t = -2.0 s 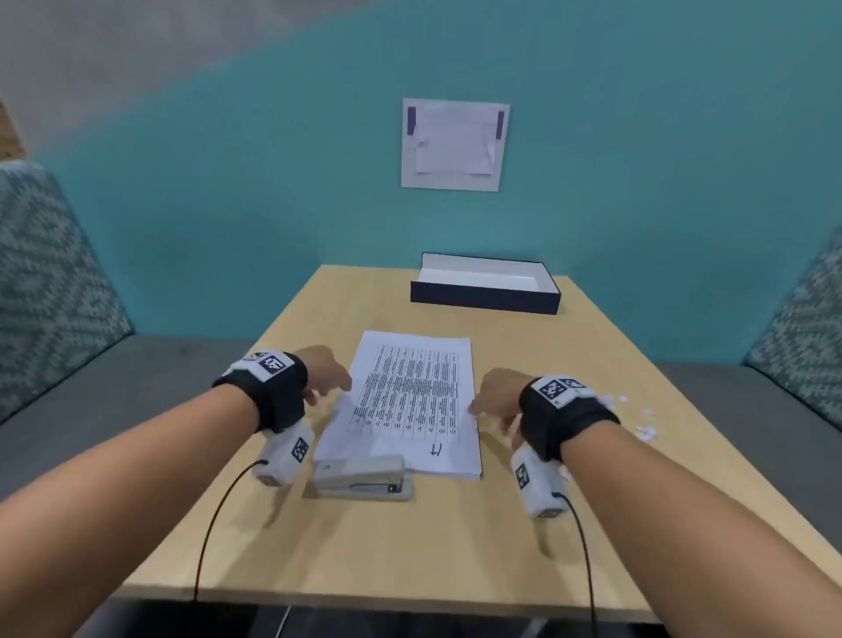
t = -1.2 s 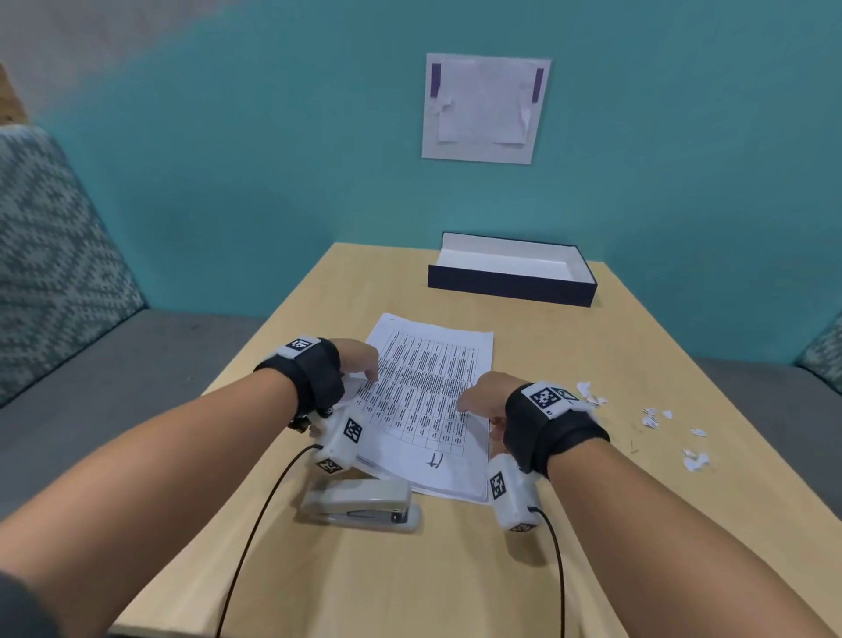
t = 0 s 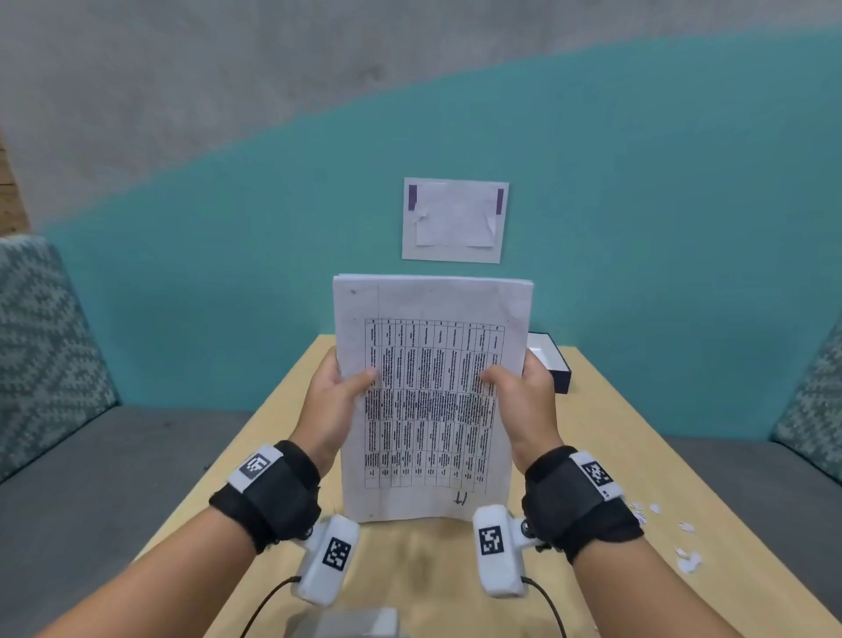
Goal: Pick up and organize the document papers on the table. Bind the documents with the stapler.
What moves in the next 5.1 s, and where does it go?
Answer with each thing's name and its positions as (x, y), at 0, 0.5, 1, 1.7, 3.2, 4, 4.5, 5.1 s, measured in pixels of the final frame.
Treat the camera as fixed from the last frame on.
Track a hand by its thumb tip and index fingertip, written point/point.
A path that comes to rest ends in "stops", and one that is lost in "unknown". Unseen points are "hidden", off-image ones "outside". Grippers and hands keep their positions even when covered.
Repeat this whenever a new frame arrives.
stack of printed documents: (429, 397) (424, 393) (419, 386) (386, 409) (426, 331) (400, 397) stops
light grey stapler: (347, 624) (347, 624) (347, 624) (347, 624) (347, 624) (347, 624) (347, 624) outside
left hand: (370, 373)/(371, 346) (361, 358)/(364, 330) (348, 373)/(357, 349) (298, 400)/(292, 373) (297, 372)/(259, 353) (347, 376)/(344, 346) (355, 406)/(352, 374) (354, 407)/(354, 377)
right hand: (489, 375)/(482, 352) (488, 367)/(479, 341) (492, 363)/(529, 329) (474, 399)/(471, 382) (474, 349)/(477, 334) (458, 386)/(452, 361) (455, 410)/(452, 384) outside/(350, 628)

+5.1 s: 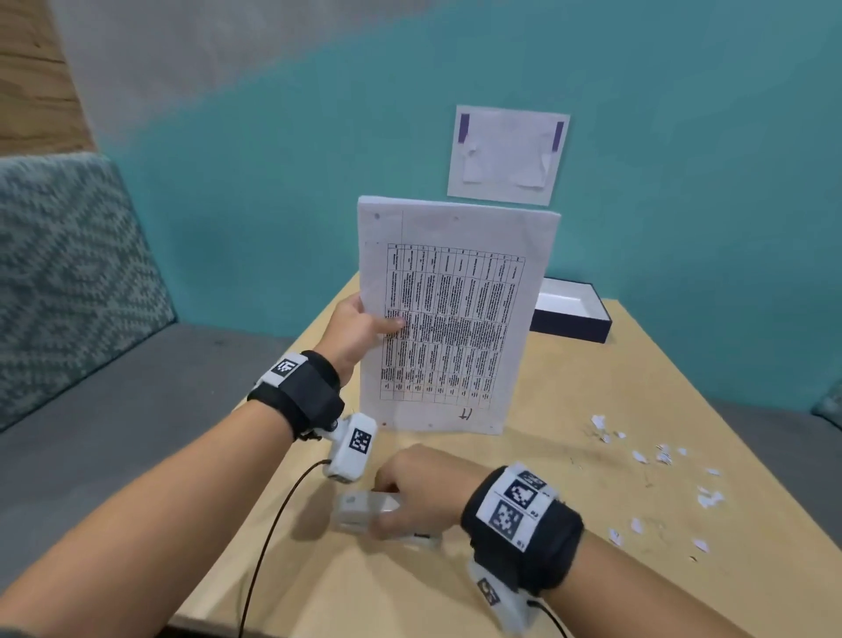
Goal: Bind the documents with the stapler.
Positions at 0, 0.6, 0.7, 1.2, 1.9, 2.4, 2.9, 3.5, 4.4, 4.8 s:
stack of printed documents: (450, 318) (444, 326) (451, 324) (465, 326) (497, 366) (502, 370) (511, 371) (440, 334) (407, 289) (405, 227)
light grey stapler: (379, 517) (528, 196) (555, 164) (599, 152) (570, 99) (577, 92) (587, 82) (577, 209) (460, 489) (460, 489)
left hand: (402, 327)/(403, 299) (401, 317)/(403, 291) (403, 314)/(406, 288) (420, 308)/(423, 280) (469, 312)/(469, 281) (477, 313)/(480, 282) (480, 316)/(485, 291) (409, 311)/(406, 281) (367, 280)/(359, 250) (370, 251)/(324, 245)
right hand: (368, 532)/(392, 509) (513, 189)/(511, 173) (540, 157)/(555, 134) (578, 141)/(616, 127) (558, 55)/(561, 76) (585, 23)/(572, 67) (597, 7)/(582, 64) (594, 148)/(592, 170) (433, 421)/(459, 447) (454, 338)/(441, 348)

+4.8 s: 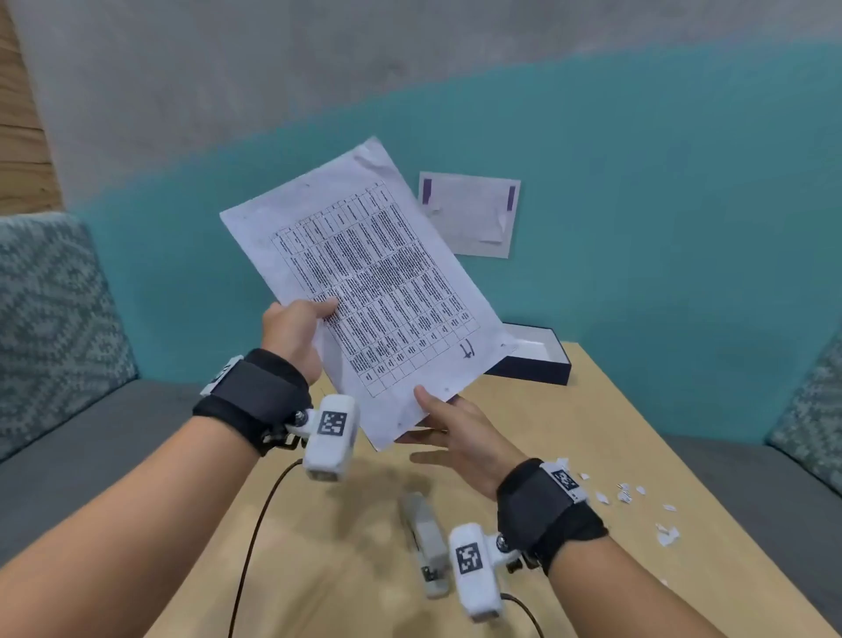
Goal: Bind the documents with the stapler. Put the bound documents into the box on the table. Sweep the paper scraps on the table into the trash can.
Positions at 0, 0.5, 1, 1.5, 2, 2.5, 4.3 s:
stack of printed documents: (370, 285) (445, 306) (481, 351) (488, 344) stops
left hand: (337, 308)/(293, 303) (315, 292)/(323, 292) (403, 335)/(411, 334) (426, 331)/(429, 332) (432, 328)/(436, 329) (443, 340)/(434, 337) unknown
right hand: (416, 390)/(405, 399) (518, 375)/(511, 365) (561, 370)/(553, 372) (547, 347)/(548, 341) (542, 342)/(546, 343) (544, 358)/(547, 353) unknown

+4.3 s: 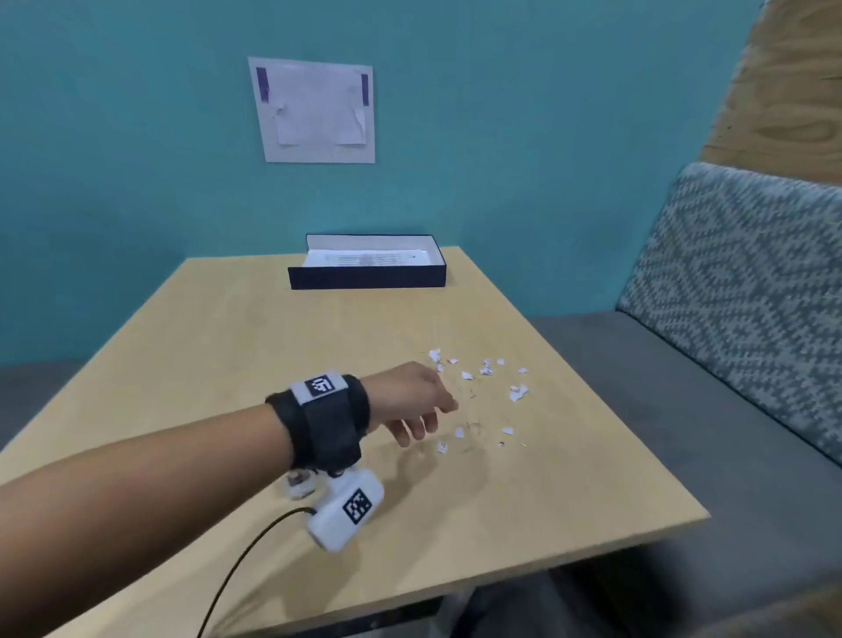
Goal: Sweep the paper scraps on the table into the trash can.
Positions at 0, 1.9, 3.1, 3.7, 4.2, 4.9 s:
white paper scraps: (482, 385) hidden hidden hidden hidden (492, 468)

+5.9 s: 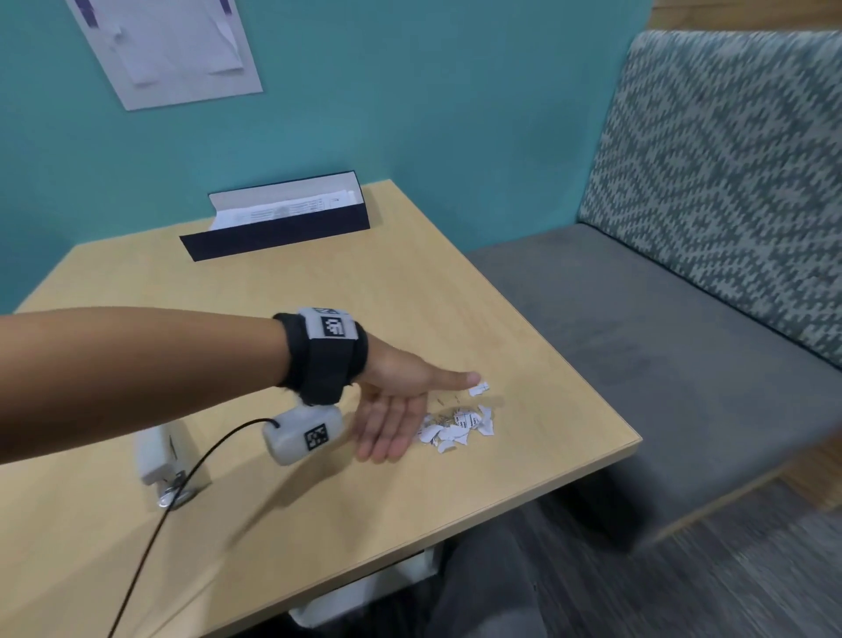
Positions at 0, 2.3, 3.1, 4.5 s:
white plastic trash can: hidden outside outside (625, 595)

